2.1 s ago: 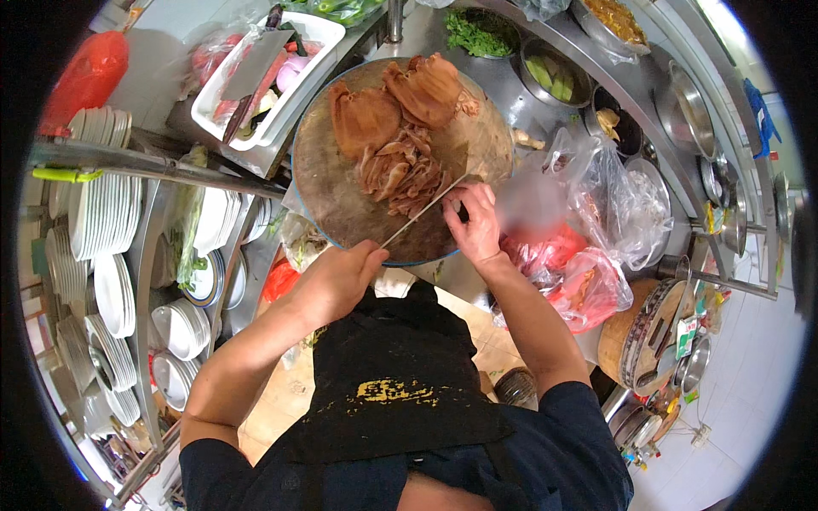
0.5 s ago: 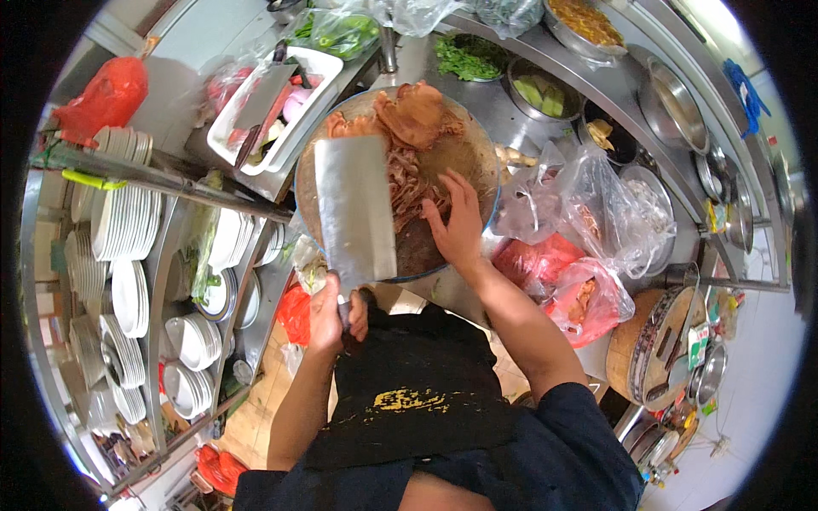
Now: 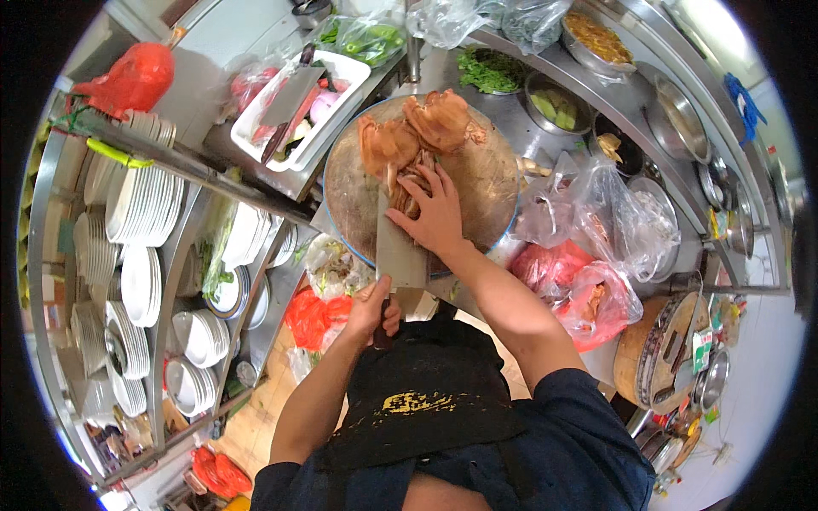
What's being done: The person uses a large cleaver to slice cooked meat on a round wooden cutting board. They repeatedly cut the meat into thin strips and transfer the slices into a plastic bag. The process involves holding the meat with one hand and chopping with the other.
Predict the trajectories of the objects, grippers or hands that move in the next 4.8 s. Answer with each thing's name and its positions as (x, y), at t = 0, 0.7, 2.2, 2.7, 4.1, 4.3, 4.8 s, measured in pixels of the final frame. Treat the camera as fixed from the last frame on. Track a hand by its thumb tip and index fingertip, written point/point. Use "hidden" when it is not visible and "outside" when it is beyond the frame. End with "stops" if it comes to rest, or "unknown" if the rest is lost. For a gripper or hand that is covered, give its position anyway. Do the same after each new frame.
large steel cleaver: (400, 249) (578, 245) (344, 249) (341, 247) (459, 200) (462, 199) (457, 208)
pile of sliced meat strips: (409, 189) (600, 196) hidden hidden hidden hidden hidden
left hand: (385, 275)/(386, 299) (559, 268)/(540, 286) (338, 309)/(339, 314) (333, 306)/(335, 311) (424, 249)/(413, 247) stops
right hand: (394, 212)/(405, 180) (589, 196)/(609, 184) (473, 189)/(471, 180) (599, 206)/(615, 191) (522, 176)/(528, 163) (497, 138)/(496, 129) (490, 150)/(477, 145)

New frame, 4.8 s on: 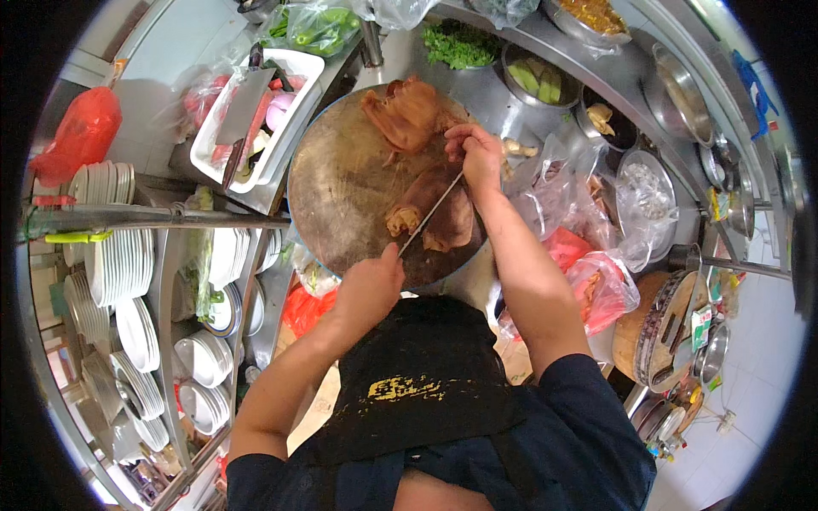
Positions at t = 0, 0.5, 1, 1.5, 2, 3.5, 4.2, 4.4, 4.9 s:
large steel cleaver: (432, 212) (338, 210) (327, 229) (373, 231) (378, 209) (381, 247) (389, 237) (383, 249) (397, 214)
cut half of cooked meat: (450, 224) (458, 195) (387, 193) (389, 217) (390, 239) hidden hidden hidden (404, 240)
left hand: (400, 263)/(389, 259) (329, 288)/(326, 288) (328, 299)/(315, 275) (357, 296)/(329, 265) (354, 273)/(333, 242) (356, 310)/(334, 277) (356, 301)/(341, 269) (360, 315)/(339, 281) (366, 279)/(351, 250)
right hand: (464, 137)/(448, 134) (444, 218)/(443, 199) (382, 252)/(381, 234) (389, 248)/(389, 227) (389, 244)/(390, 225) (396, 251)/(394, 232) (402, 251)/(401, 229) (402, 257)/(401, 232) (401, 247)/(402, 225)

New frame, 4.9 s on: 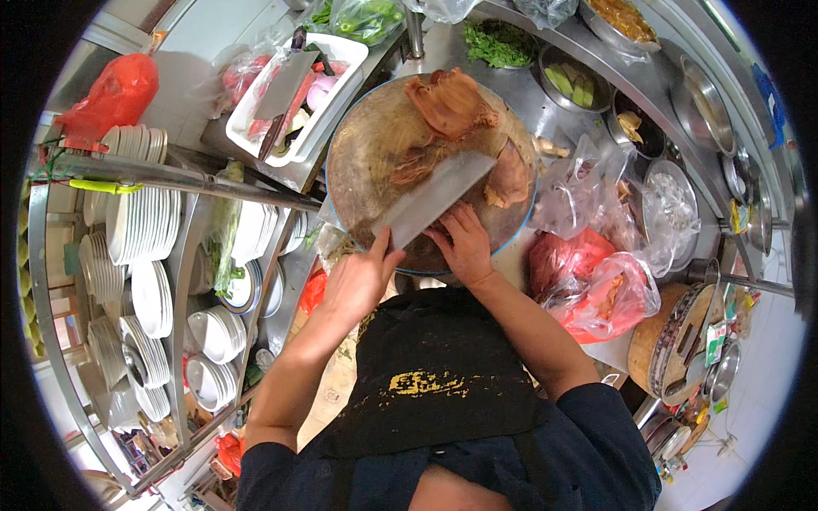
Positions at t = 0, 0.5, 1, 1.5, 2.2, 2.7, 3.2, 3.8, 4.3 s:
large steel cleaver: (433, 199) (445, 197) (421, 236) (432, 225) (428, 212) (445, 209) (427, 235) (425, 237) (456, 192)
left hand: (398, 261)/(384, 232) (413, 255)/(397, 227) (389, 299)/(372, 266) (387, 283)/(376, 251) (381, 277)/(372, 249) (400, 264)/(391, 241) (386, 296)/(377, 264) (374, 300)/(367, 274) (409, 242)/(403, 230)

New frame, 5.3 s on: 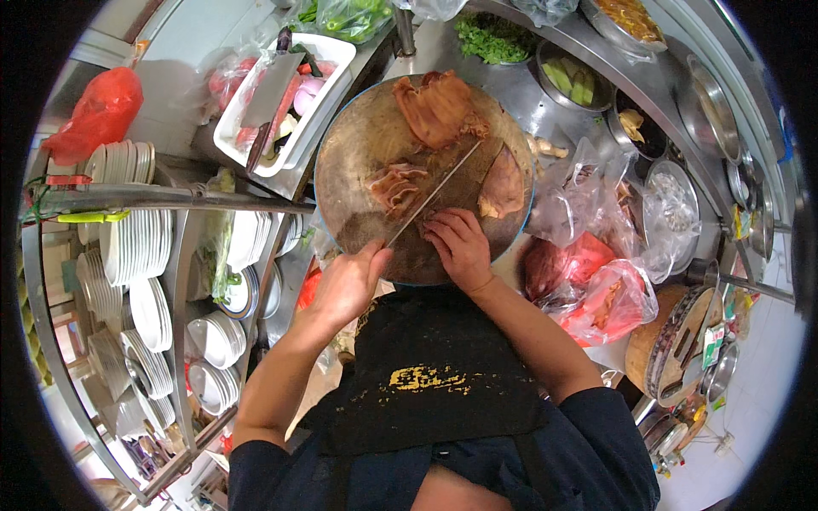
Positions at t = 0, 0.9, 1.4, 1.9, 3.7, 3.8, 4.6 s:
large steel cleaver: (435, 193) (430, 238) (449, 195) (444, 221) (446, 221) (452, 212) (457, 195)
left hand: (386, 260)/(382, 247) (380, 299)/(373, 283) (403, 261)/(396, 250) (402, 284)/(393, 272) (399, 286)/(394, 279) (406, 278)/(400, 273) (420, 250)/(420, 246)
right hand: (430, 241)/(431, 224) (436, 237)/(437, 224) (437, 237)/(438, 224) (439, 239)/(439, 227) (444, 243)/(445, 232) stops

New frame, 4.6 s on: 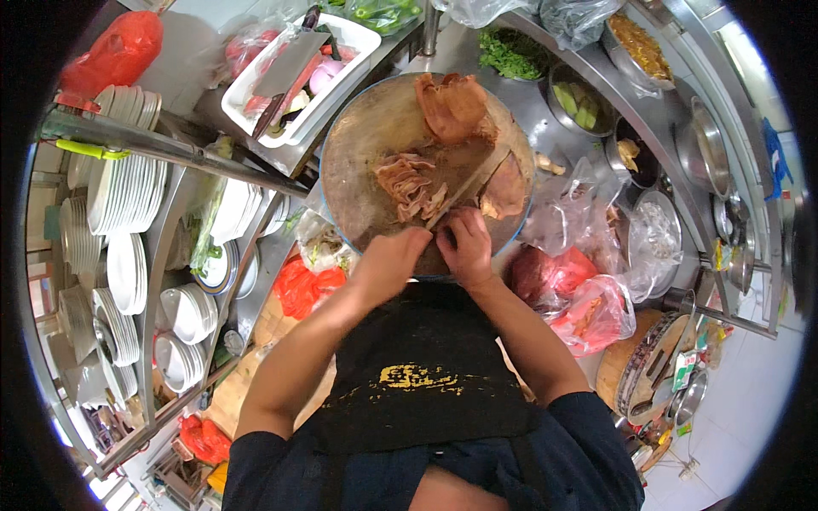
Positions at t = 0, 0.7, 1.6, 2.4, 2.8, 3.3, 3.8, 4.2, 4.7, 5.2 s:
large steel cleaver: (463, 189) (402, 193) (427, 220) (431, 216) (437, 216) (426, 237) (427, 244) (450, 212) (441, 229) (434, 238)
brown piece of cooked meat: (502, 189) (509, 176) hidden (437, 239) hidden hidden hidden (441, 239) stops
left hand: (420, 238)/(419, 235) (348, 227)/(334, 264) (389, 274)/(382, 239) (393, 278)/(380, 244) (404, 275)/(390, 241) (395, 299)/(381, 261) (390, 301)/(377, 266) (409, 265)/(401, 234) (405, 290)/(391, 256) (391, 296)/(380, 265)
right hand: (443, 233)/(446, 223) (511, 194)/(518, 183) (432, 243)/(438, 224) (430, 248)/(436, 225) (429, 250)/(435, 230) (430, 253)/(435, 233) (437, 246)/(439, 229) (437, 244)/(439, 227) (437, 250)/(438, 233) (445, 237)/(442, 222)

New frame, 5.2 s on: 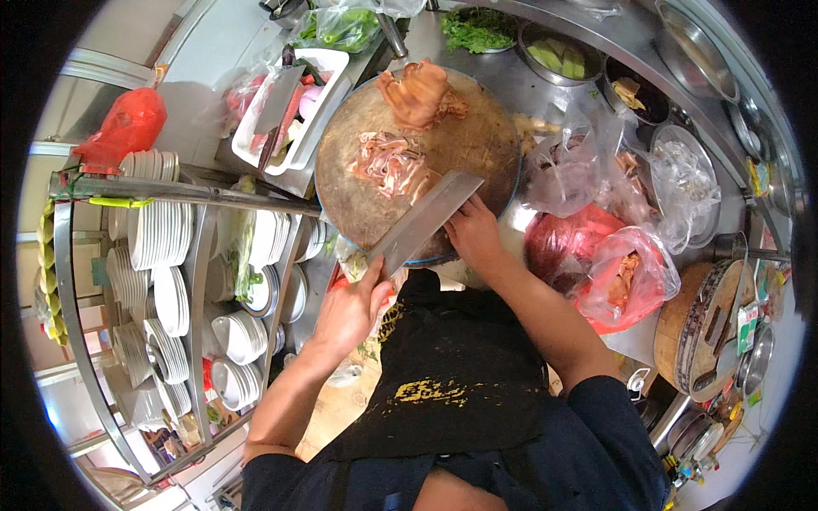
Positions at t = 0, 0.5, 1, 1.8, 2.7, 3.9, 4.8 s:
large steel cleaver: (424, 222) (435, 189) (441, 205) (440, 194) (420, 230) (447, 178) (432, 212)
left hand: (389, 286)/(378, 258) (402, 255)/(391, 232) (411, 267)/(396, 243) (401, 257)/(393, 235) (376, 292)/(371, 274) (411, 248)/(399, 248) (387, 274)/(378, 271)

